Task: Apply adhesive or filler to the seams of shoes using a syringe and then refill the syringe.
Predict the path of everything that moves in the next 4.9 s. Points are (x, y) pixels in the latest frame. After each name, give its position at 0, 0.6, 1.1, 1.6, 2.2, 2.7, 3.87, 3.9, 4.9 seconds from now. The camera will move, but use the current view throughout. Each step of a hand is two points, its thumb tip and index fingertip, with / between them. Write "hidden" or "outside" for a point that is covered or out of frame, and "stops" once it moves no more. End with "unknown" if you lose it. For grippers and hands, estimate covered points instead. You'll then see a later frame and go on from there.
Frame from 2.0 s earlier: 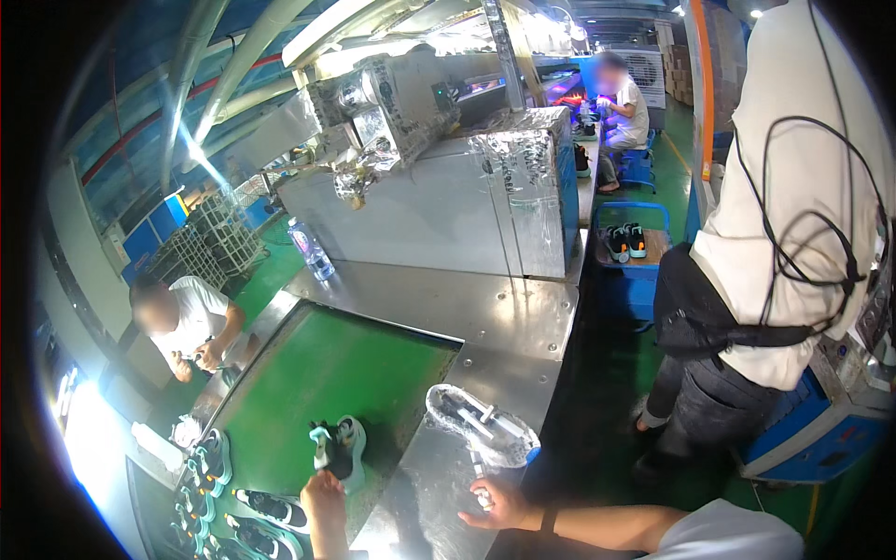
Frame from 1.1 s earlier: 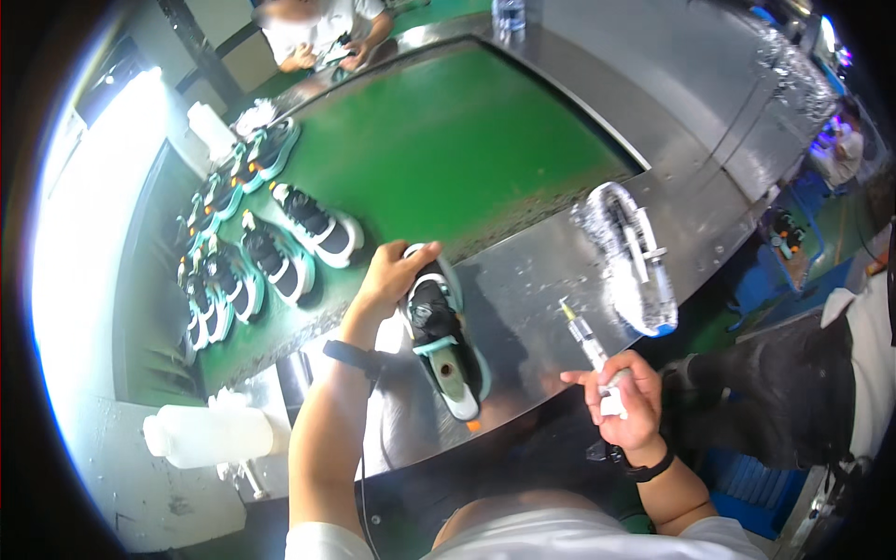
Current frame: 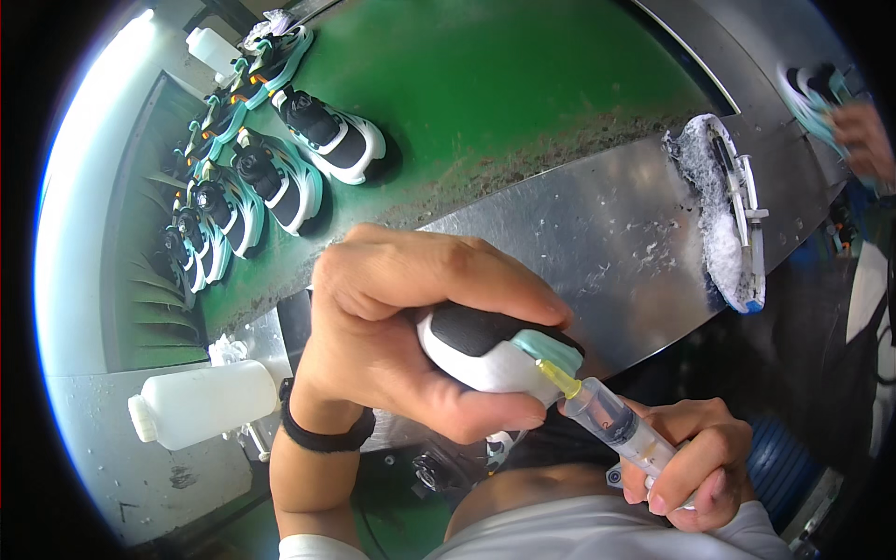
syringe with yellow needle: (626, 428) (553, 389) (563, 413) (589, 411) (565, 400) (585, 404) (660, 472) (662, 473) (676, 436)
black, white and teal sneaker: (497, 364) (421, 338) (427, 341) (396, 373) (408, 383) (446, 381) (529, 371) (534, 372) (591, 330)
left hand: (532, 429)/(534, 313) (359, 315)/(389, 207) (340, 231)/(371, 182) (300, 257)/(308, 243) (358, 411)/(359, 381) (470, 495)/(461, 447) (569, 476)/(580, 420) (578, 473)/(588, 416) (671, 377)/(662, 322)
right hand: (721, 484)/(656, 506) (647, 415)/(595, 444) (627, 430)/(596, 454) (635, 419)/(616, 440) (604, 434)/(592, 441) (626, 433)/(614, 446) (702, 494)/(682, 508) (704, 495)/(684, 509) (691, 478)/(687, 475)

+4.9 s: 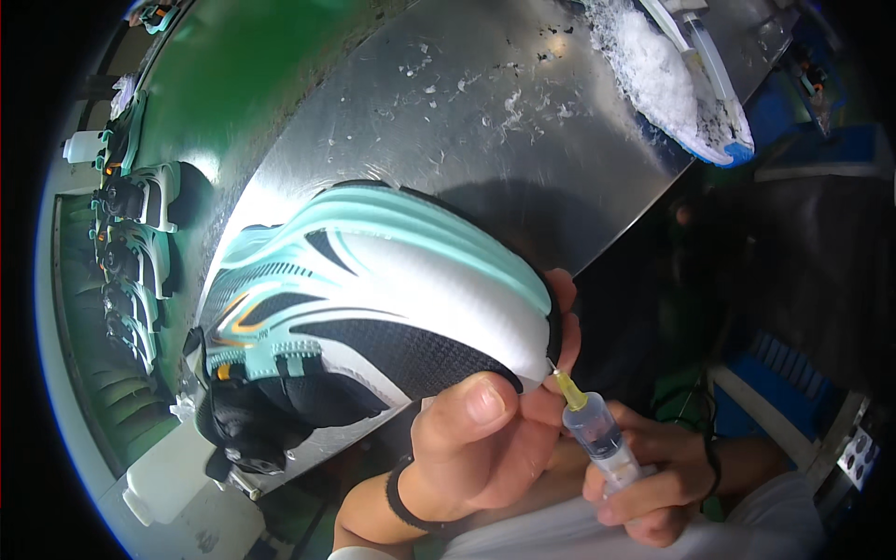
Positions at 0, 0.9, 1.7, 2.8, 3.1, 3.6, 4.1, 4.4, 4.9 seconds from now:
syringe with yellow needle: (602, 442) (598, 420) (576, 104) (587, 106) (634, 122) (702, 212) (651, 251) outside outside
black, white and teal sneaker: (371, 315) (317, 257) (161, 148) stops
black, white and teal sneaker: hidden outside outside (228, 202) (237, 257) (337, 205) (136, 425) (134, 446) (130, 409)
left hand: (490, 402)/(514, 257) (435, 319)/(538, 226) (291, 13)/(317, 20) (298, 285)/(324, 304) (314, 367)/(333, 368) (261, 72)/(292, 102) (108, 370)/(106, 252) (222, 534)/(97, 344) (247, 529)/(96, 297)
right hand: (630, 514)/(620, 514) (619, 512)/(591, 493) (571, 173)/(565, 167) (571, 134)/(566, 131) (632, 135)/(613, 139) (717, 209)/(687, 217) (764, 342)/(673, 346) unknown

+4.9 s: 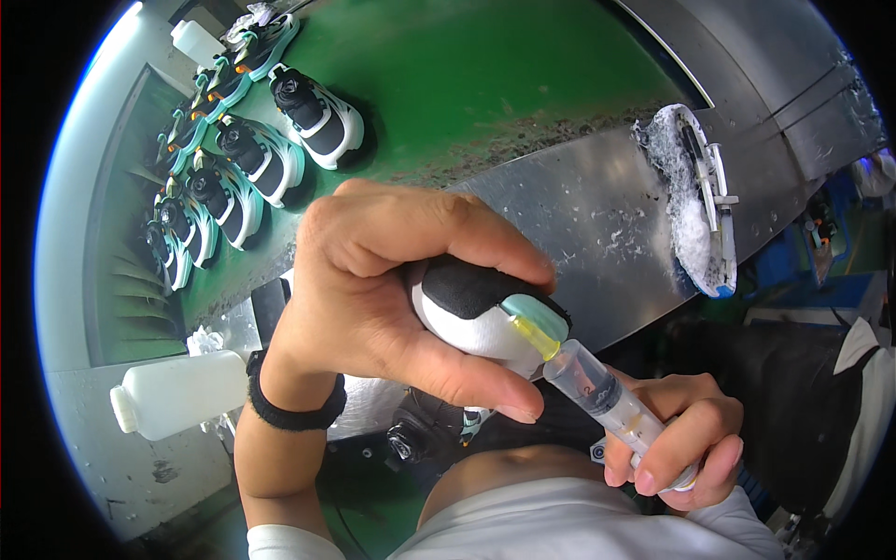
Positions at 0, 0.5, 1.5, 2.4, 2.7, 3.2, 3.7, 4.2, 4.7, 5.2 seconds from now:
syringe with yellow needle: (610, 403) (575, 385) (540, 380) (559, 340) (569, 311) (581, 383) (561, 379) (572, 361) (557, 349) (566, 347)
black, white and teal sneaker: (487, 329) (450, 287) (429, 285) (424, 310) (451, 310) (423, 317) (420, 317) (389, 336) (392, 334) (429, 352)
left hand: (507, 412)/(525, 271) (432, 396)/(453, 211) (317, 169)/(359, 151) (281, 196)/(321, 163) (331, 218)/(343, 167) (270, 196)/(310, 164) (291, 174)/(319, 160) (262, 203)/(289, 211) (313, 347)/(315, 323) (424, 459)/(414, 414)
right hand: (755, 443)/(638, 481) (675, 397)/(612, 448) (607, 389)/(576, 421) (551, 427)/(547, 386) (591, 404)/(564, 376) (668, 391)/(606, 425) (642, 376)/(590, 420) (632, 347)/(601, 396) (604, 338)/(581, 378) (619, 332)/(603, 368)

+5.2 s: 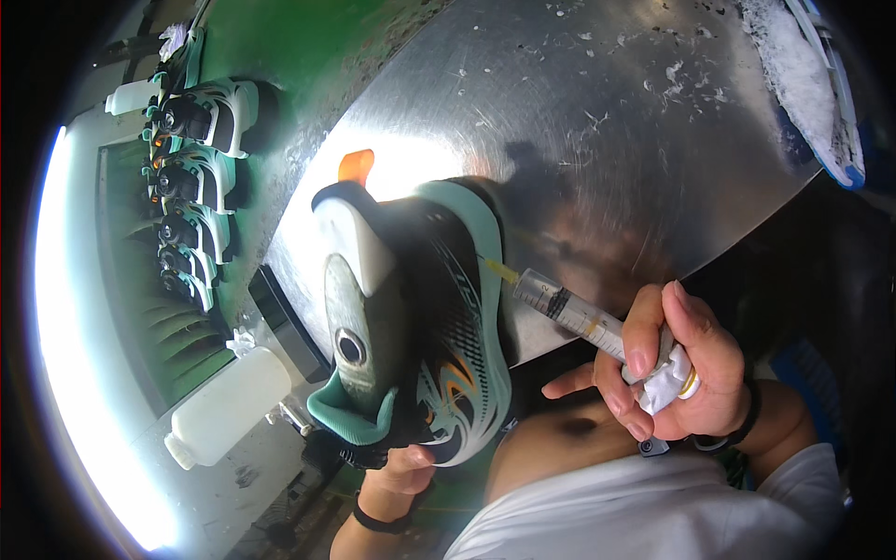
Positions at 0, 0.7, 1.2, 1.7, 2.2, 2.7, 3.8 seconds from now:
syringe with yellow needle: (581, 319) (810, 179) (582, 322) (635, 412) (700, 473) (748, 462) (849, 283)
black, white and teal sneaker: (413, 322) (419, 341) (412, 332) (434, 337) (506, 362) (690, 374) (843, 202)
left hand: (423, 457)/(423, 391) (477, 465)/(499, 391) (490, 463)/(505, 375) (508, 471)/(529, 384) (540, 467)/(576, 371) (643, 442)/(680, 285) (663, 385)/(692, 225)
right hand: (683, 280)/(647, 363) (860, 228)/(821, 228) (725, 311)/(613, 393) (735, 424)/(662, 476) (792, 497)/(714, 537) (834, 496)/(746, 530) (803, 390)/(812, 358)

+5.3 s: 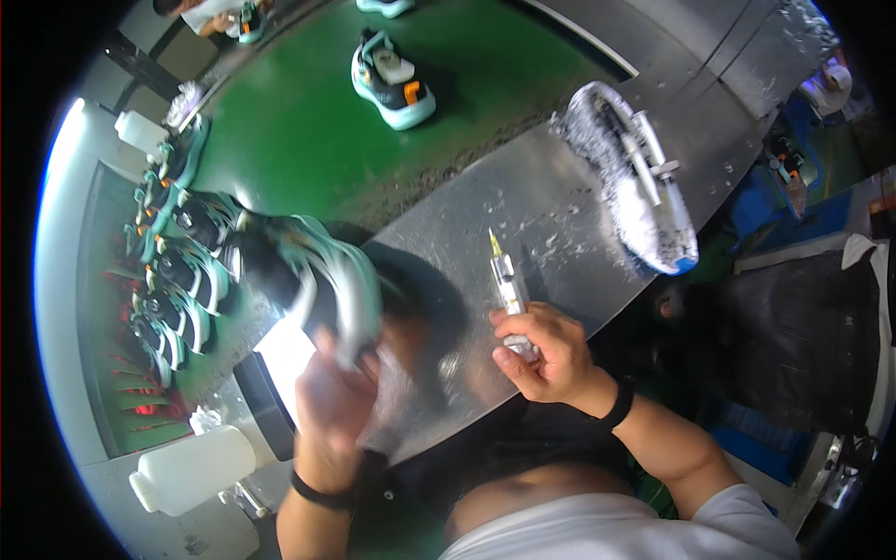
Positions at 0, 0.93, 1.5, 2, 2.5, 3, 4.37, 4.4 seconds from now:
syringe with yellow needle: (508, 291) (508, 301) (548, 296) (653, 312) (606, 357) (534, 452) (485, 388) (486, 387)
black, white and teal sneaker: (308, 280) (246, 196) stops
black, white and teal sneaker: (392, 80) (373, 82) (362, 158) (387, 306) (391, 341) (418, 394) (358, 339) (360, 338)
left hand: (319, 337)/(344, 323) (391, 90)/(396, 99) (307, 200)/(319, 210) (283, 307)/(296, 313) (325, 248)/(328, 224) (417, 460)/(411, 349) (273, 336)/(311, 239) (272, 334)/(311, 238)
right hand: (499, 350)/(506, 330) (484, 335)/(499, 319) (523, 335)/(534, 321) (670, 324)/(642, 332) (691, 415)/(618, 408) (723, 481)/(586, 515) (587, 378)/(535, 436) (586, 378)/(535, 436)

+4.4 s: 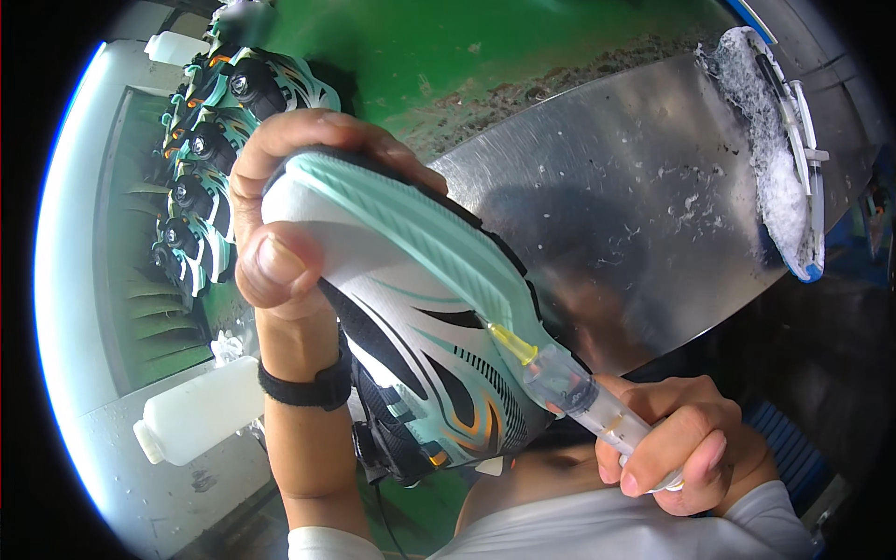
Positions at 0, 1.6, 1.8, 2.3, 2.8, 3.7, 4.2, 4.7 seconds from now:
syringe with yellow needle: (595, 407) (619, 394) (606, 393) (602, 401) (612, 409) (660, 440) (684, 458) (722, 469)
black, white and teal sneaker: (413, 311) (415, 366) (403, 376) (425, 385) (435, 379) (475, 340) (504, 340) (583, 334)
left hand: (259, 303)/(340, 133) (263, 301)/(295, 274) (276, 337)/(300, 314) (331, 385)/(343, 356) (429, 463)/(426, 419) (550, 484)/(551, 431) (577, 483)/(585, 421) (677, 446)/(694, 356)
right hand: (742, 438)/(640, 486) (687, 398)/(650, 443) (666, 419)/(634, 443) (659, 450)/(625, 452) (658, 455)/(642, 456) (729, 458)/(680, 488) (720, 481)/(716, 502) (736, 511)/(734, 513)

